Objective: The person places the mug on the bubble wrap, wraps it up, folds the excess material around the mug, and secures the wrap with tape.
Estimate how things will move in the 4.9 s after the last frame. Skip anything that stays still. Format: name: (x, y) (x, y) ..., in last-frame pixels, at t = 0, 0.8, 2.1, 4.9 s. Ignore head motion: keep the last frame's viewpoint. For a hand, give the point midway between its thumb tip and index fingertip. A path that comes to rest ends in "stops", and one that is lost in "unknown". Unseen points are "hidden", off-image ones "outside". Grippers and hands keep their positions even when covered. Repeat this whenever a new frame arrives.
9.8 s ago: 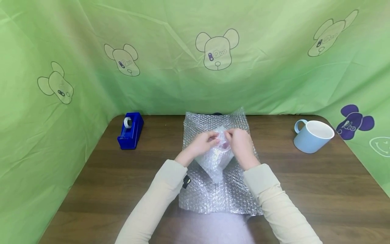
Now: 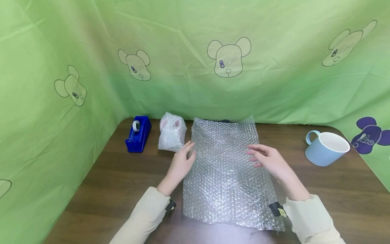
clear bubble wrap sheet: (229, 168) (228, 169) (234, 172) (240, 170)
left hand: (199, 147) (201, 156) (204, 158) (199, 155)
right hand: (254, 150) (271, 174) (274, 189) (298, 188)

